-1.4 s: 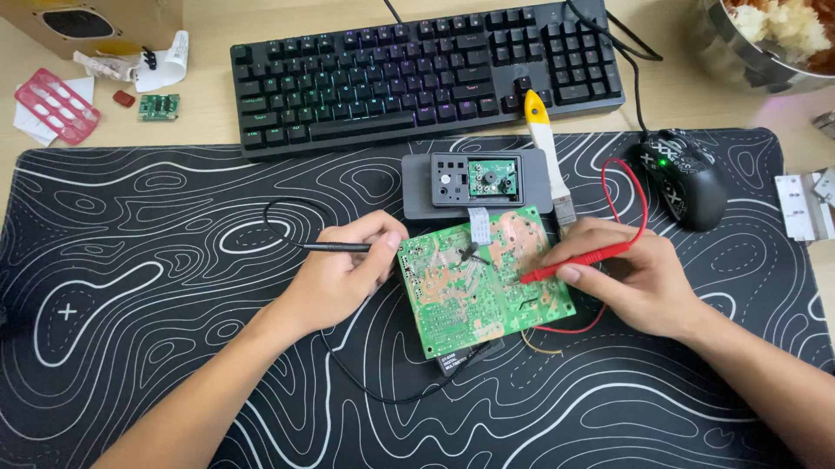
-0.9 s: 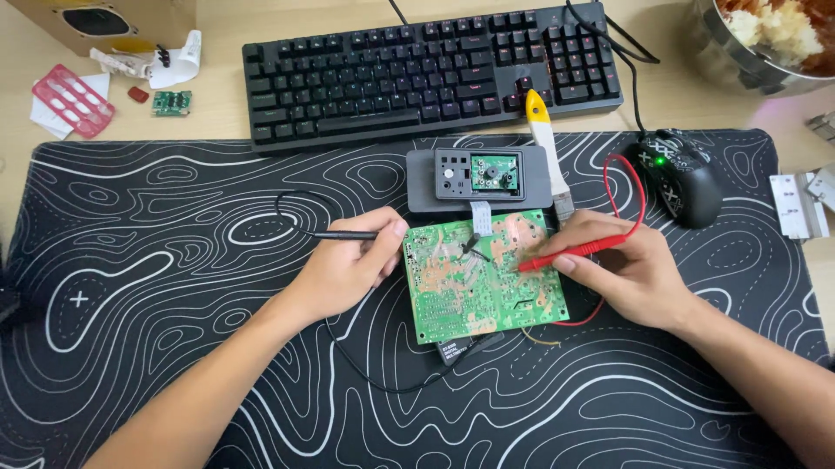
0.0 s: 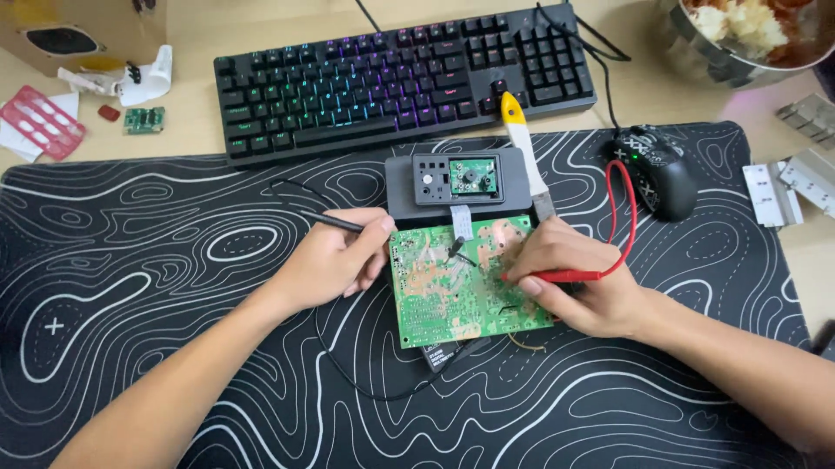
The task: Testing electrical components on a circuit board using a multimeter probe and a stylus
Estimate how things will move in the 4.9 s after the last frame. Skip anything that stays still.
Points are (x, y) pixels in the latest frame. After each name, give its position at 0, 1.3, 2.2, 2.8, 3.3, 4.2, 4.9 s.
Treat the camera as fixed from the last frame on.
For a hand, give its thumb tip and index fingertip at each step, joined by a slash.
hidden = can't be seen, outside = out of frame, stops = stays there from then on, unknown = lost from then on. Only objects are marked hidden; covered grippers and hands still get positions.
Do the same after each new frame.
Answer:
red multimeter probe: (555, 276) (544, 293) (551, 267) (572, 237) (573, 229) (564, 227) (545, 263)
right hand: (519, 280)/(505, 280) (511, 298)/(502, 298) (520, 274)/(513, 274) (549, 244)/(542, 249) (555, 238)/(546, 240) (544, 239)/(533, 234) (537, 275)/(512, 266)

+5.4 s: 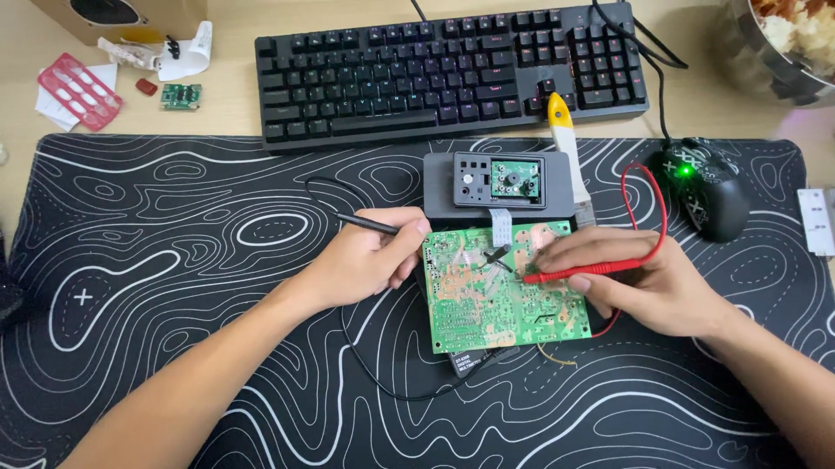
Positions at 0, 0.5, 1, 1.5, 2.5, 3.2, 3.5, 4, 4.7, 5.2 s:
red multimeter probe: (582, 271) (597, 256) (609, 241) (612, 238) (602, 249) (595, 265) (590, 265) (592, 263) (612, 238) (648, 209)
right hand: (574, 279)/(545, 271) (589, 263)/(558, 258) (599, 245)/(576, 243) (601, 240)/(579, 240) (592, 254)/(568, 251) (584, 271)/(560, 273) (579, 272)/(557, 271) (582, 270)/(559, 270) (602, 236)/(577, 238) (631, 192)/(617, 199)

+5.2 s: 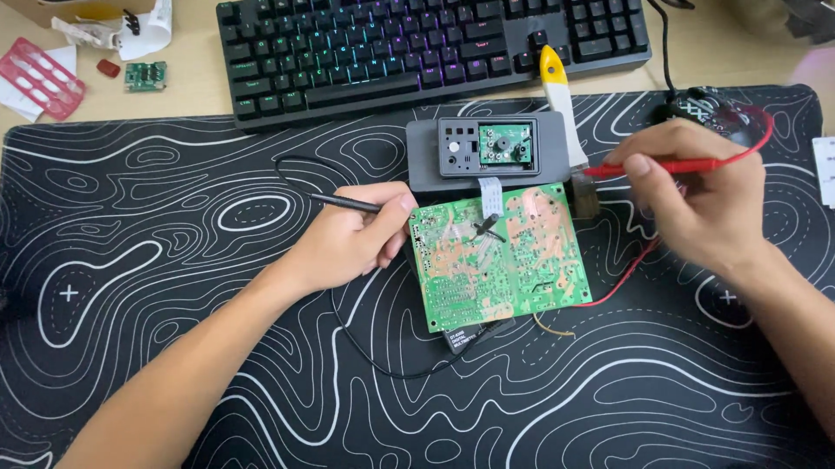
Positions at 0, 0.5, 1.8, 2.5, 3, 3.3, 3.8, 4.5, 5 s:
red multimeter probe: (651, 168) (659, 155) (607, 190) (581, 250) (583, 250) (584, 255) (586, 254) stops
right hand: (633, 150)/(617, 159) (636, 138)/(630, 144) (567, 201)/(591, 168) (560, 246)/(546, 235) (560, 239)/(542, 237) (567, 245)/(552, 251) (574, 241)/(558, 254) stops

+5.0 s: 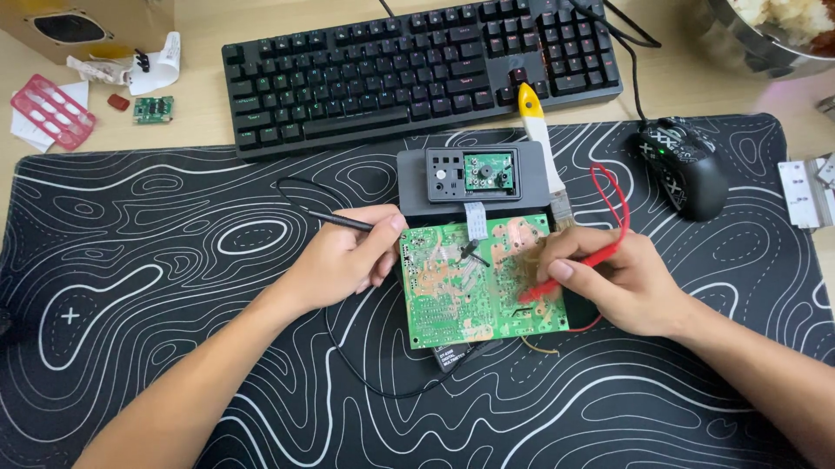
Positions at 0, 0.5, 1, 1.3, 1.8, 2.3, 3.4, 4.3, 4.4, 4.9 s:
red multimeter probe: (569, 272) (563, 276) (557, 284) (558, 282) (568, 276) (564, 277) (563, 279) (565, 274) (565, 275) (580, 263)
right hand: (552, 260)/(537, 280) (547, 271)/(535, 281) (523, 300)/(520, 293) (524, 296)/(520, 292) (535, 286)/(529, 281) (532, 287)/(527, 281) (529, 291)/(525, 287) (537, 292)/(531, 284) (537, 292)/(531, 284) (548, 277)/(542, 273)

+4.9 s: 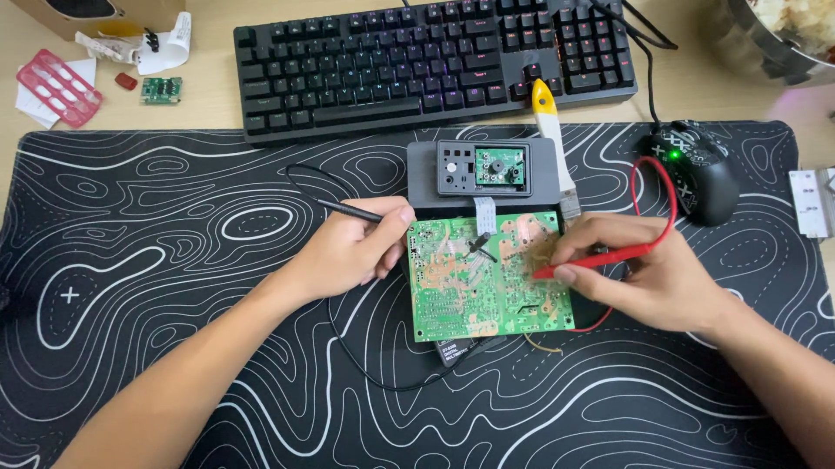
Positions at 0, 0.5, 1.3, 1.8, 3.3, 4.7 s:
red multimeter probe: (591, 262) (604, 247) (589, 268) (587, 255) (583, 259) (568, 283)
right hand: (558, 274)/(551, 271) (570, 257)/(571, 261) (557, 285)/(555, 282) (561, 276)/(554, 269) (557, 280)/(549, 271) (545, 309)/(528, 280)

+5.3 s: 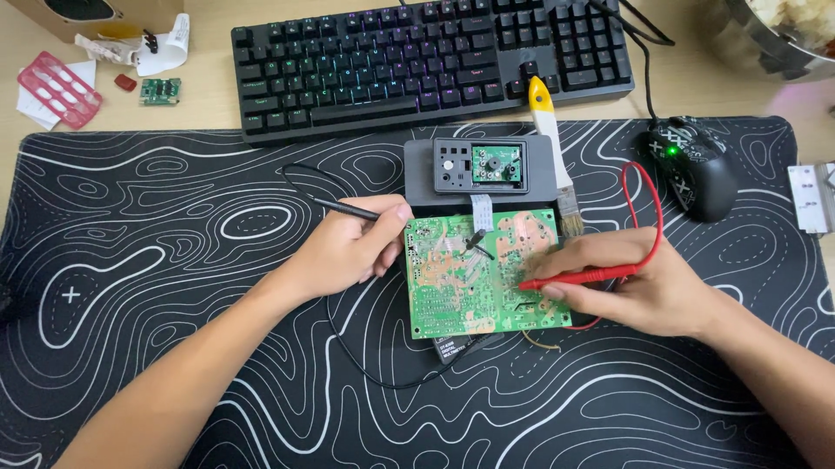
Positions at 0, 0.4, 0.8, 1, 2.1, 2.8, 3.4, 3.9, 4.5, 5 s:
red multimeter probe: (577, 278) (577, 276) (579, 272) (588, 254) (582, 260) (583, 260) (585, 257) (582, 263) (572, 269) (572, 271)
right hand: (549, 300)/(530, 283) (549, 298)/(533, 281) (552, 294)/(536, 279) (558, 274)/(541, 254) (556, 279)/(537, 262) (556, 281)/(541, 267) (558, 275)/(544, 265) (555, 285)/(543, 272) (544, 291)/(531, 277) (545, 294)/(532, 280)

